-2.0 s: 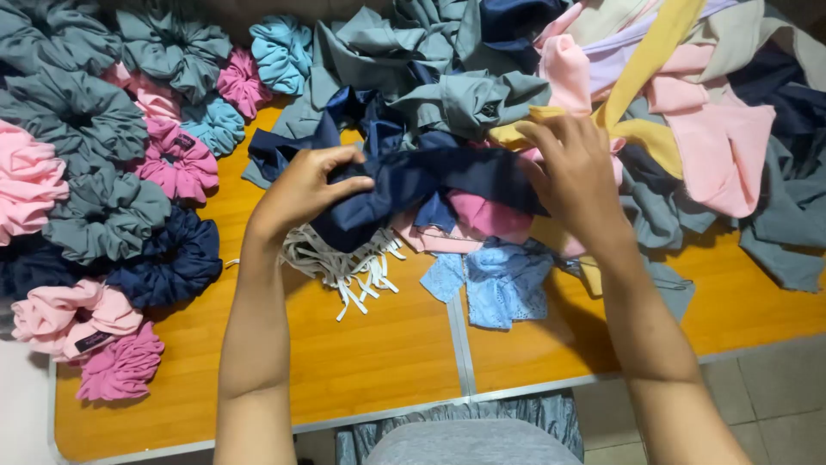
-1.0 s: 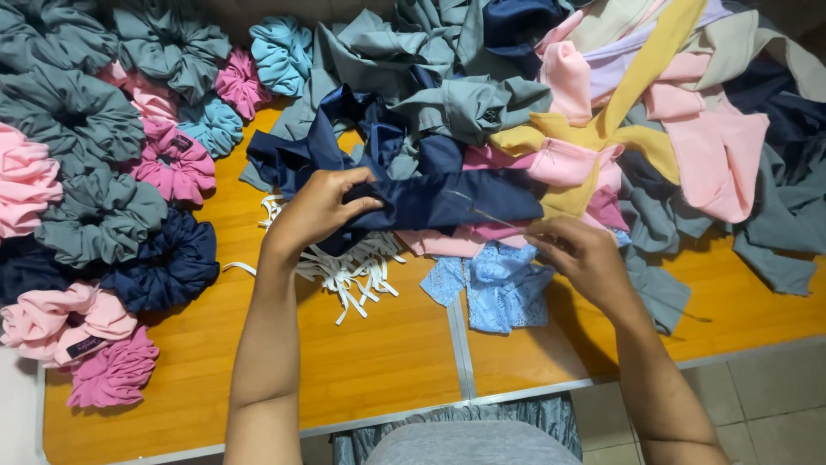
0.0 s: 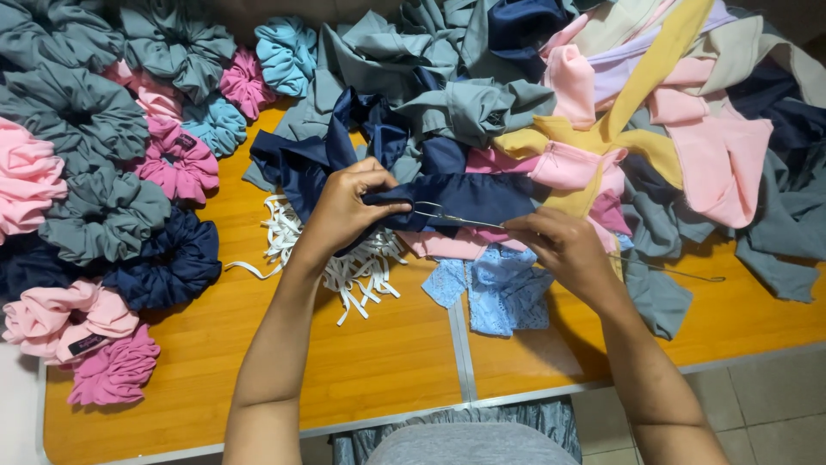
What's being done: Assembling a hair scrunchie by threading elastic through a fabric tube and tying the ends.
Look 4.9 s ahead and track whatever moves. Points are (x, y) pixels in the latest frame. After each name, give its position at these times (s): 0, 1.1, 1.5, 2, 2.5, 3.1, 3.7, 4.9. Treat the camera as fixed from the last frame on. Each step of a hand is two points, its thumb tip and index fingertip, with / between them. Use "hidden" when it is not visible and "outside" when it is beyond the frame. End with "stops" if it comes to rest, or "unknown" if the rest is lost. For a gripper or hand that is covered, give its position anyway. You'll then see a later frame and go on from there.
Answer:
navy satin fabric tube: (394, 200) (396, 203) (393, 197) (391, 198) (360, 179) (360, 178) (363, 178) (365, 184)
long wire loop turner: (568, 242) (581, 241) (583, 238) (582, 237) (582, 241) (589, 242) (586, 239) (590, 247)
left hand: (411, 206)/(401, 197) (419, 219)/(421, 203) (421, 206)/(411, 197) (426, 215)/(417, 190) (448, 224)/(439, 210) (419, 235)/(440, 206) (446, 236)/(449, 214) (440, 249)/(440, 239)
right hand: (512, 233)/(502, 226) (525, 231)/(511, 228) (528, 229)/(512, 227) (531, 228)/(514, 224) (521, 235)/(504, 231) (530, 234)/(515, 232) (538, 240)/(524, 234) (552, 247)/(531, 242)

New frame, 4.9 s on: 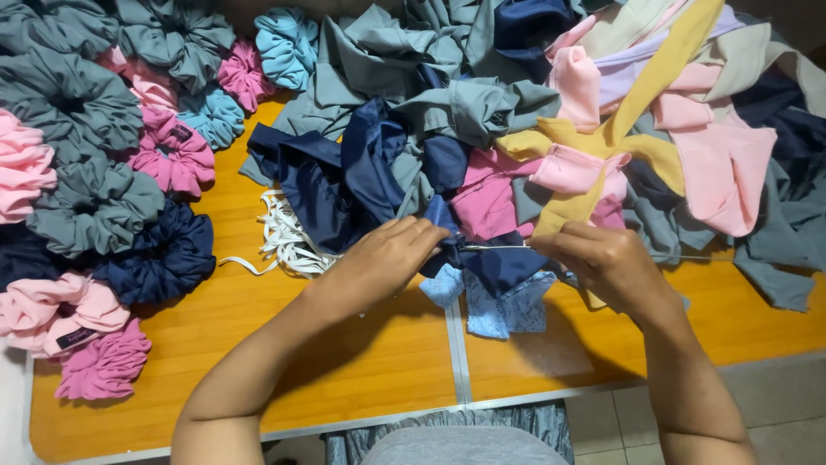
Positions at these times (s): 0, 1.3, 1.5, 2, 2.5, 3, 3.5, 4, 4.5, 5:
long wire loop turner: (594, 252) (598, 271) (613, 280) (613, 275) (595, 260) (590, 277) (593, 304) (594, 292) (595, 283) (582, 280)
left hand: (442, 250)/(442, 239) (513, 259)/(532, 231) (452, 245)/(448, 225) (477, 253)/(475, 241) (457, 251)/(445, 238) (495, 280)/(466, 250) (557, 356)/(563, 288) (440, 254)/(420, 236) (457, 252)/(432, 234) (511, 295)/(478, 271)
right hand: (555, 250)/(534, 245) (545, 260)/(508, 256) (558, 266)/(519, 259) (556, 264)/(527, 254) (591, 273)/(585, 249) (616, 302)/(597, 278) (635, 334)/(609, 314) (654, 327)/(624, 305) (662, 321)/(631, 298) (632, 309)/(606, 282)

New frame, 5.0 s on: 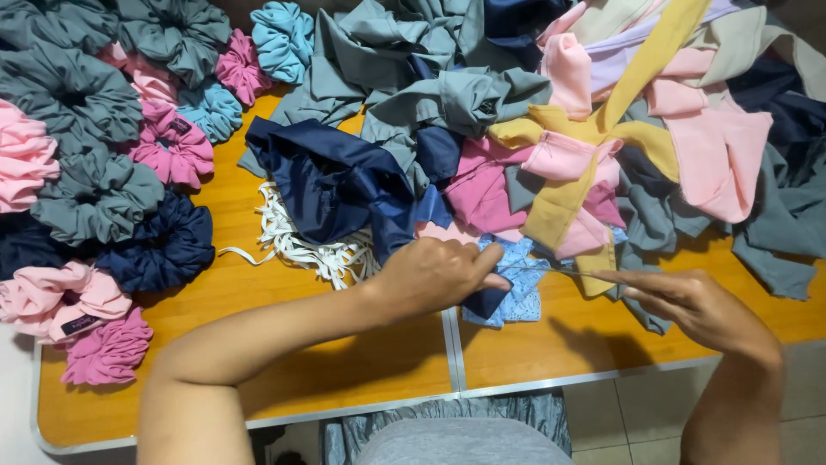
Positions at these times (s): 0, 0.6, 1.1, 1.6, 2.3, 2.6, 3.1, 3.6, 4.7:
navy satin fabric tube: (368, 187) (361, 199) (348, 185) (338, 186) (350, 229) (346, 214) (350, 210) (368, 223) (427, 217)
long wire loop turner: (581, 273) (572, 280) (578, 261) (564, 252) (545, 268) (559, 268) hidden hidden hidden
left hand: (507, 285)/(474, 263) (578, 325)/(566, 258) (438, 240)/(412, 219) (448, 259)/(415, 236) (558, 301)/(506, 271) (519, 301)/(520, 210) (469, 258)/(432, 242) (580, 280)/(544, 251) (317, 235)/(325, 191)
right hand: (630, 300)/(605, 274) (593, 301)/(570, 275) (642, 290)/(614, 265) (629, 275)/(598, 258) (558, 289)/(533, 272) (575, 284)/(554, 264) (588, 277)/(567, 262) (568, 280)/(557, 272) (629, 257)/(603, 239)

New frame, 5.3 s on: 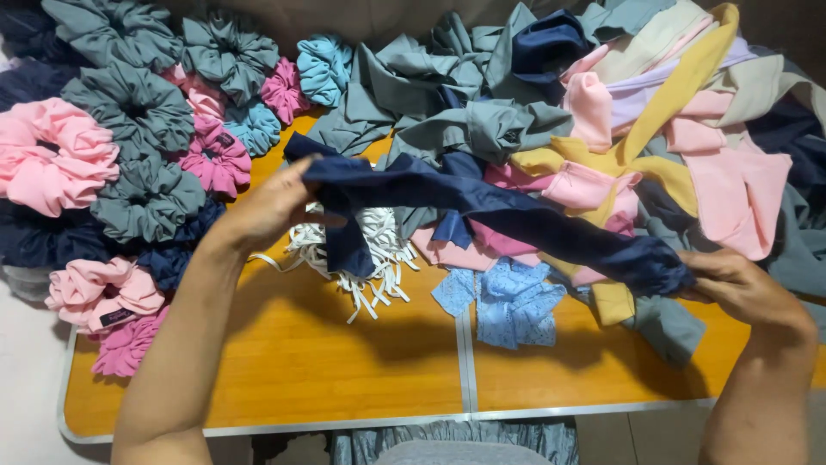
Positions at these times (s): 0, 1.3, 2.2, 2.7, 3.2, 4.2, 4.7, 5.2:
navy satin fabric tube: (471, 196) (396, 235) (468, 249) (503, 276) (420, 259) (413, 262) (494, 240) (489, 253)
left hand: (333, 184)/(358, 172) (511, 273)/(486, 266) (449, 244)/(461, 230) (494, 292)/(477, 278) (542, 281)/(552, 280) (503, 270)/(516, 268) (424, 243)/(480, 219) (393, 240)/(405, 191)
right hand: (688, 281)/(663, 260) (661, 286)/(625, 263) (675, 294)/(648, 267) (635, 304)/(607, 271) (615, 311)/(559, 252) (606, 297)/(570, 268) (646, 303)/(623, 274) (673, 296)/(632, 270)

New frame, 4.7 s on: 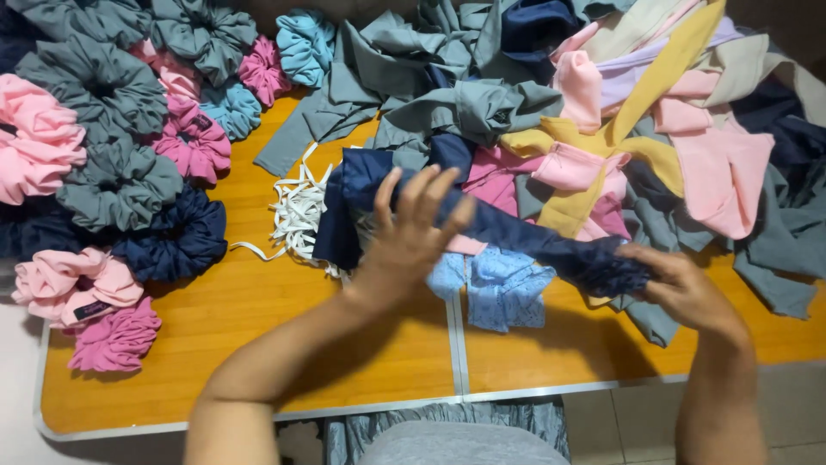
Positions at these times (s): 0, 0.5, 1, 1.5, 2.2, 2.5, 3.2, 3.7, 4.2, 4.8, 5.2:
navy satin fabric tube: (484, 222) (480, 235) (488, 210) (501, 214) (450, 241) (498, 236) (441, 225) (505, 252) (451, 219) (511, 245) (518, 235)
left hand: (414, 225)/(471, 199) (382, 221)/(395, 170) (360, 195)/(365, 200) (459, 228)/(470, 171) (579, 245)/(577, 227) (479, 247)/(464, 186) (567, 234)/(563, 241) (470, 242)/(457, 239) (580, 246)/(550, 232) (503, 239)/(463, 237) (519, 243)/(501, 168)
right hand: (633, 283)/(612, 254) (660, 275)/(621, 250) (669, 262)/(647, 243) (656, 252)/(632, 234) (601, 269)/(569, 247) (634, 276)/(611, 251) (603, 270)/(582, 250) (639, 279)/(606, 252) (602, 272)/(573, 248) (595, 272)/(566, 254) (598, 264)/(573, 241)

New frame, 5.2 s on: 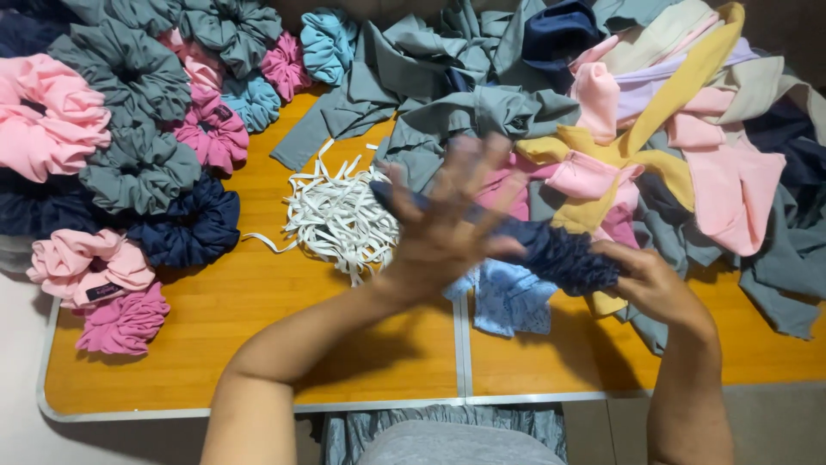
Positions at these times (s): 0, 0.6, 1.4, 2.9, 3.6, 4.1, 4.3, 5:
navy satin fabric tube: (529, 243) (494, 212) (488, 243) (383, 192) (329, 164) (462, 193) (447, 194) (452, 222)
long wire loop turner: hidden hidden hidden (567, 244) (606, 224) (561, 185) stops
left hand: (536, 249)/(524, 174) (398, 172)/(400, 168) (405, 251)/(393, 258) (228, 163)/(201, 169) (259, 156)/(232, 154) (469, 214)/(474, 225) (452, 216)/(460, 222) (480, 262)/(446, 257)
right hand: (609, 275)/(584, 251) (588, 262)/(570, 237) (596, 269)/(571, 246) (623, 265)/(605, 260) (667, 252)/(651, 236) (482, 208)/(482, 166) (474, 211)/(476, 200) (463, 224)/(465, 219)

